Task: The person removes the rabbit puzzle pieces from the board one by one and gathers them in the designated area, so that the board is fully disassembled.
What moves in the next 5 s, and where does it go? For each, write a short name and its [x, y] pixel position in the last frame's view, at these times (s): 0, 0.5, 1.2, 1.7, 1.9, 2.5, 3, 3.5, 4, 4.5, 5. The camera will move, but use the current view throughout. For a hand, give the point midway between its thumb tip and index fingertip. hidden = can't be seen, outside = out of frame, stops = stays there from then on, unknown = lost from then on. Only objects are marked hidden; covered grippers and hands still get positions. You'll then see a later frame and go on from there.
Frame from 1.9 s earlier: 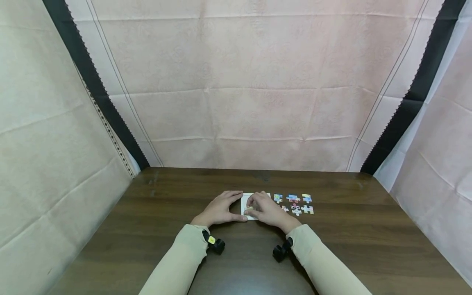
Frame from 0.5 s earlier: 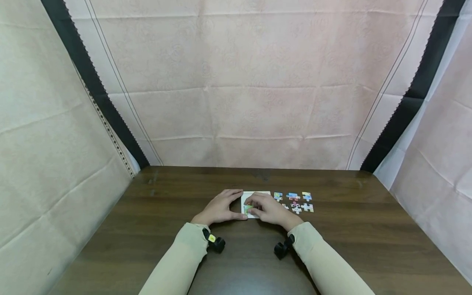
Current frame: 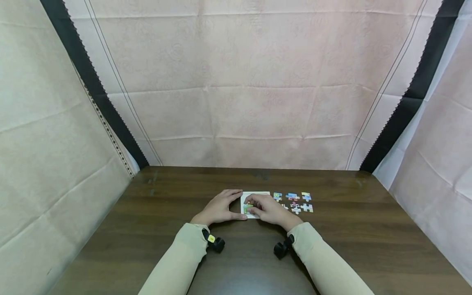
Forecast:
green corner puzzle piece: [249, 208] [249, 208] [261, 208] [281, 218] [280, 221] stops
right hand: [244, 207] [244, 206] [257, 206] [276, 215] [276, 217] [276, 218] [276, 219] [276, 219] [277, 216] [270, 216] [251, 207]

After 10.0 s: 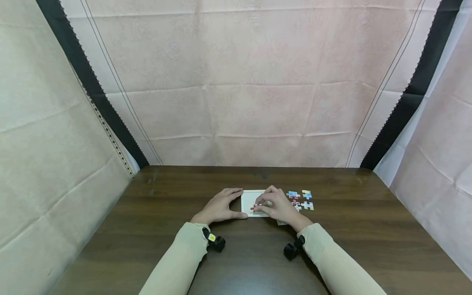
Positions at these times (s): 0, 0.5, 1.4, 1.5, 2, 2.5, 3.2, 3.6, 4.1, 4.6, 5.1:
pink edge puzzle piece: [256, 207] [257, 207] [272, 206] [279, 206] [299, 214] [298, 217] stops
right hand: [253, 209] [254, 209] [270, 207] [275, 207] [298, 212] [296, 215] [295, 216] [295, 217] [287, 210] [265, 206] [263, 209]

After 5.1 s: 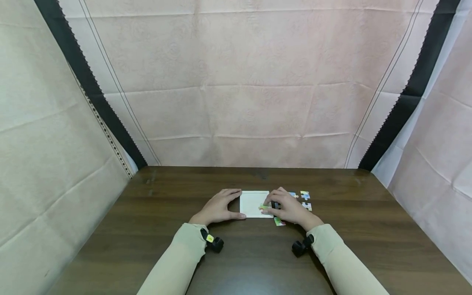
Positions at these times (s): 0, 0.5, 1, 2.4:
right hand: [262, 209] [264, 207] [269, 203] unknown

